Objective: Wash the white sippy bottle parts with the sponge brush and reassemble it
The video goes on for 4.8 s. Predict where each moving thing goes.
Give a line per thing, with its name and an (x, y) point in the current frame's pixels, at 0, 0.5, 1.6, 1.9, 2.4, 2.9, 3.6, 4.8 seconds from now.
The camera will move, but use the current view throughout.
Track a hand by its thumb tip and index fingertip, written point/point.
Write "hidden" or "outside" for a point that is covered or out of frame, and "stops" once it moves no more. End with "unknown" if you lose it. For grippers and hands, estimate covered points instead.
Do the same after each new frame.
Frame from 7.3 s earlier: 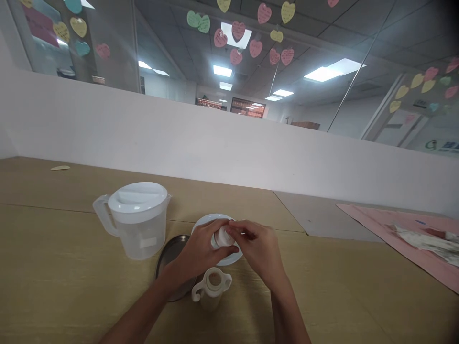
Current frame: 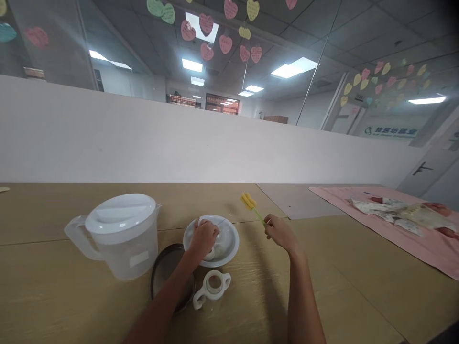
yellow sponge brush with green handle: (257, 212) (225, 212) (229, 221) (230, 237) (236, 231) (240, 229) (242, 228) (223, 219)
clear bottle cap: (213, 241) (213, 241) (213, 241) (213, 241) (213, 241) (213, 241) hidden (208, 216)
weighted straw with round disc: hidden (198, 223) (209, 211) (211, 211) (204, 216) (176, 280) (175, 274) (175, 274)
left hand: (217, 232)/(219, 235) (203, 215)/(209, 216) (197, 208)/(205, 204) (197, 207)/(206, 203) (196, 216)/(195, 219) (189, 240)/(189, 246) (221, 243)/(220, 240) (206, 214)/(211, 208)
right hand: (268, 228)/(264, 227) (241, 226)/(238, 232) (244, 233)/(253, 246) (245, 242)/(254, 255) (248, 236)/(257, 250) (253, 233)/(247, 233) (254, 233)/(251, 228) (233, 224)/(241, 229)

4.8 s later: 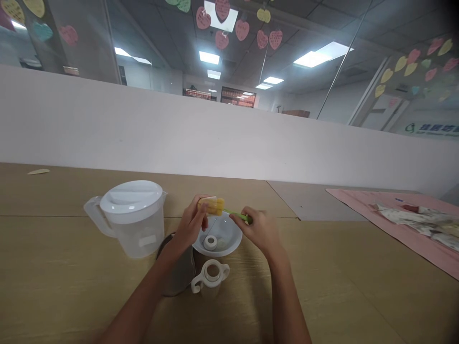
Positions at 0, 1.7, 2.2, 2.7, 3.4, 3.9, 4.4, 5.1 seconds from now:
yellow sponge brush with green handle: (226, 211) (259, 200) (256, 201) (254, 202) (241, 222) (254, 214) (249, 215) (249, 216)
clear bottle cap: (209, 205) hidden (184, 243) (182, 246) (182, 246) (182, 246) (182, 246) hidden
clear silicone nipple: hidden hidden hidden hidden (219, 210) (179, 262) (181, 267) (183, 274)
right hand: (235, 217)/(243, 222) (263, 208)/(272, 223) (262, 208)/(271, 225) (260, 210)/(269, 226) (250, 223)/(262, 240) (262, 219)/(271, 235) (257, 219)/(268, 236) (257, 221)/(272, 236)

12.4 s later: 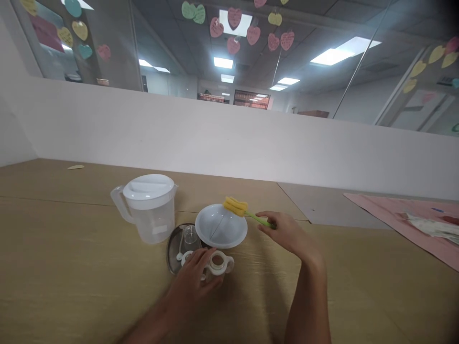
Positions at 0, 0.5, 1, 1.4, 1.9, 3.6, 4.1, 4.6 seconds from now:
yellow sponge brush with green handle: (247, 214) (260, 176) hidden (215, 163) (208, 170) (243, 225) (238, 216) (238, 216)
sippy bottle with white handles: (217, 266) (208, 216) (207, 206) (210, 210) (213, 214) (221, 260) stops
weighted straw with round disc: (181, 246) (181, 246) (181, 246) (181, 246) (181, 246) (181, 246) (181, 246) (189, 229)
thin wire straw brush: (219, 225) (219, 225) (219, 225) (219, 225) (219, 225) (219, 225) (223, 218) (225, 217)
left hand: (220, 276)/(219, 250) (217, 225)/(210, 205) (215, 213)/(220, 197) (218, 217)/(223, 202) (221, 222)/(227, 209) (195, 221)/(196, 222) (184, 237)/(182, 240) unknown
right hand: (259, 224)/(256, 217) (267, 210)/(263, 202) (255, 223)/(248, 216) (239, 220)/(232, 213) (239, 221)/(232, 217) (250, 217)/(248, 219) (220, 231)/(214, 230) (226, 220)/(223, 219)

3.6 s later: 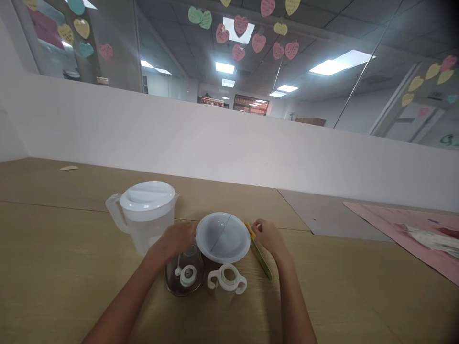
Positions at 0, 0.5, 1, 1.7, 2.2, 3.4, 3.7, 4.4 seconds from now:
weighted straw with round disc: (179, 264) (179, 264) (191, 248) (216, 217) (217, 215) (221, 225) (226, 230) (222, 224)
thin wire straw brush: (222, 232) (225, 229) (228, 229) (260, 201) (259, 215) (247, 227) (241, 227) (232, 224)
left hand: (198, 234)/(198, 235) (184, 250)/(182, 254) unknown
right hand: (254, 229)/(252, 231) (222, 243)/(215, 242) (229, 231)/(225, 231) (235, 214)/(235, 211) (230, 217)/(227, 216) (279, 218)/(264, 235) (257, 217)/(246, 232) (234, 218)/(235, 230)

